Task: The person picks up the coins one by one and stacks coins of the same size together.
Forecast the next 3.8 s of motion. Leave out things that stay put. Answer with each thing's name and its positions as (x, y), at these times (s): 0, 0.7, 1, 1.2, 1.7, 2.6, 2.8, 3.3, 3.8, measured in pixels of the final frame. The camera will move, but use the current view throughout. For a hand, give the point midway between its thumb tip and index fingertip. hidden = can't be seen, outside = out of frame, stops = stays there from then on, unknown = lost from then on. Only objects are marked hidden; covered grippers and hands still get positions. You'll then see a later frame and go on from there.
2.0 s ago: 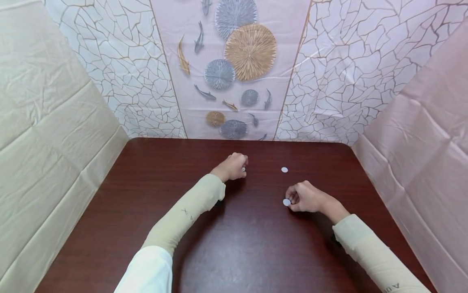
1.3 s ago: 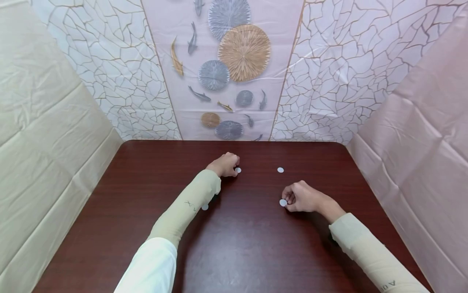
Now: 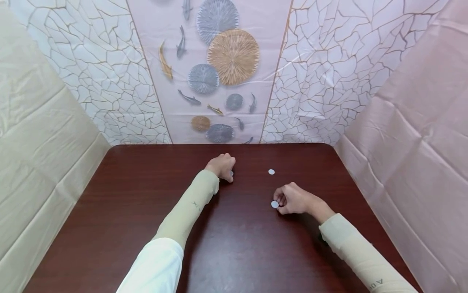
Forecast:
small silver coin: hidden (234, 179) (236, 184) (235, 192) (235, 203) (238, 207) stops
left hand: (236, 174) (237, 180) (238, 185) (236, 192) (235, 202) (239, 208) stops
right hand: (282, 206) (282, 205) (282, 205) (281, 205) (280, 205) (280, 204) (280, 202) (279, 180) (277, 172)

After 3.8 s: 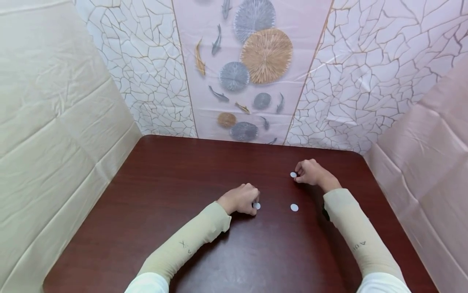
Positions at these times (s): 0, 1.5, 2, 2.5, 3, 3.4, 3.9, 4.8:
small silver coin: (293, 175) (291, 174) (286, 182) (273, 197) (262, 204) (260, 206) stops
right hand: (300, 176) (296, 176) (291, 184) (278, 199) (268, 205) (265, 207) stops

